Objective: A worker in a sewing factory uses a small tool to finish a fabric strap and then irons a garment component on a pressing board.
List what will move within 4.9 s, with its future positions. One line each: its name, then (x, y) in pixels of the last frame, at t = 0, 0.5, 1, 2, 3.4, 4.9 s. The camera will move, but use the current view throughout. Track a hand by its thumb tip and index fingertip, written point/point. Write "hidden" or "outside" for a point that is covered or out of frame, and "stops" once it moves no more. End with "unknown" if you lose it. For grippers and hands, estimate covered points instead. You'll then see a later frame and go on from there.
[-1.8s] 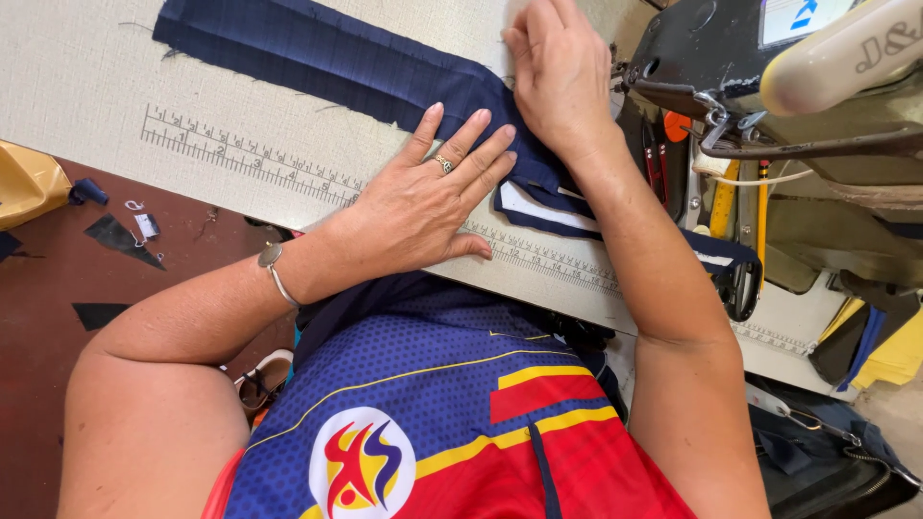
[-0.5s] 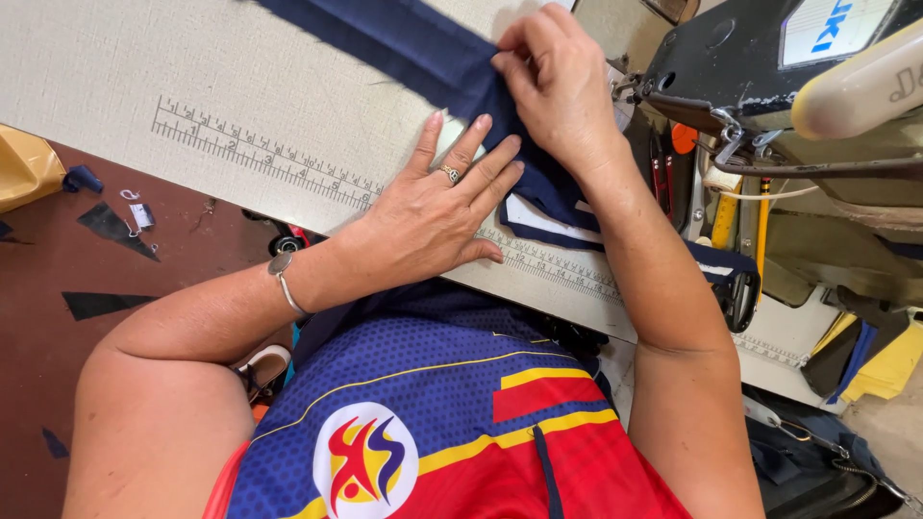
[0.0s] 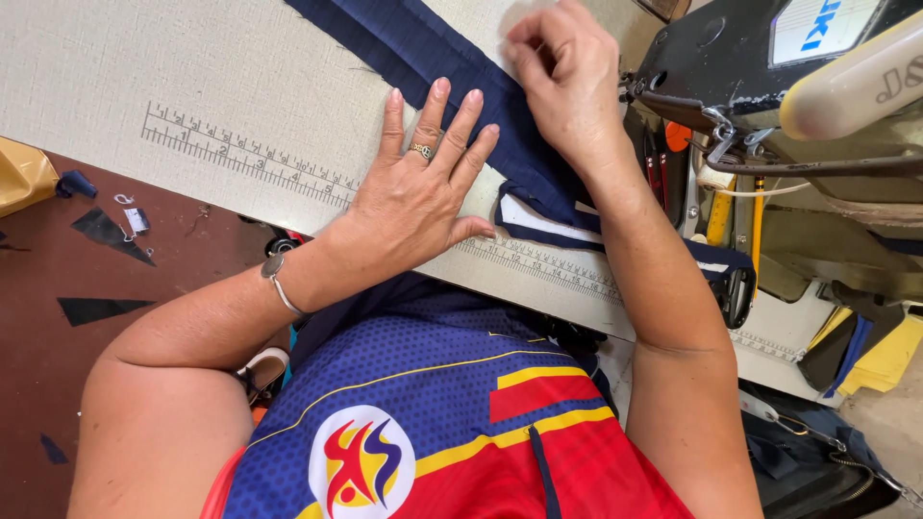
plain navy fabric strip: (428, 61) (430, 60) (425, 56) (418, 46) (408, 22) (405, 24)
left hand: (500, 239)/(497, 128) (499, 236)/(497, 127) (502, 236)/(498, 125) (501, 234)/(496, 127) (480, 190)/(462, 73) (478, 183)/(442, 60)
right hand: (517, 44)/(519, 51) (502, 53)/(513, 63) (473, 46)/(487, 54) (467, 31)/(481, 27) outside (469, 7)/outside

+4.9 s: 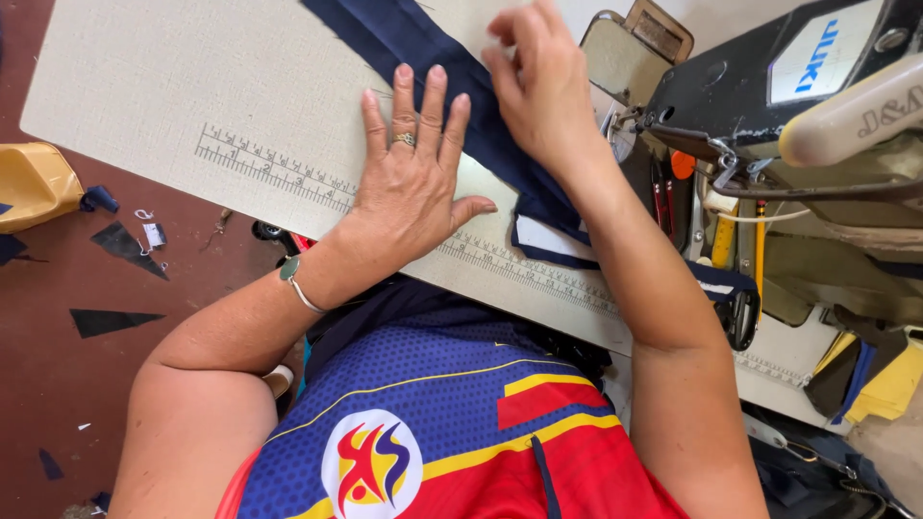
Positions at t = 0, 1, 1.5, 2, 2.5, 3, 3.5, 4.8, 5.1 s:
plain navy fabric strip: (436, 63) (427, 73) (390, 65) (407, 146) (374, 186) (364, 161) (398, 190) (191, 284) (70, 280)
left hand: (495, 206)/(467, 95) (459, 144)/(467, 100) unknown
right hand: (494, 50)/(496, 36) (519, 208)/(521, 177) (562, 163)/(554, 167) (565, 167)/(571, 165) (509, 190)/(513, 167) (509, 191)/(510, 166) (517, 182)/(517, 146) (203, 337)/(161, 287) (80, 282)/(65, 281)

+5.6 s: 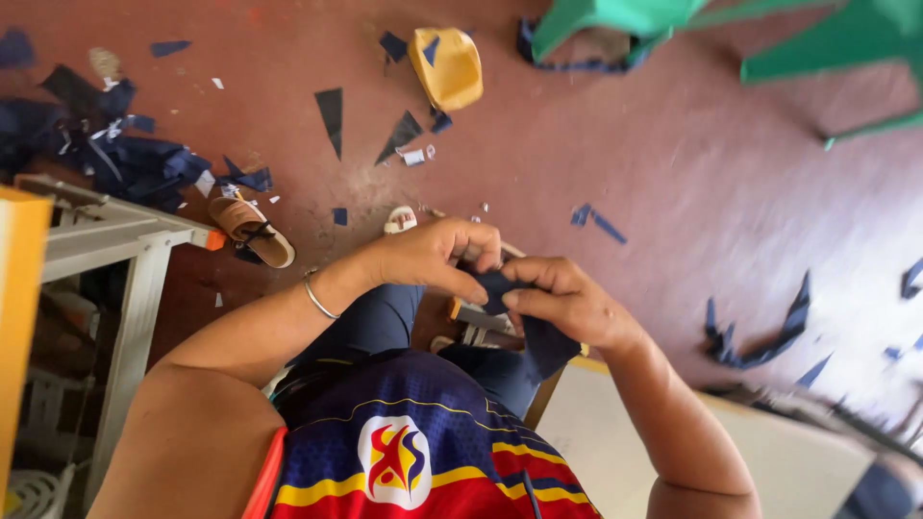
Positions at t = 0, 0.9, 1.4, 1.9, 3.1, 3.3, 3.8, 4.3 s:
plain navy fabric strip: (500, 288) outside hidden hidden hidden hidden hidden outside
left hand: (489, 301)/(487, 272) outside unknown
right hand: (505, 297)/(497, 307) outside unknown

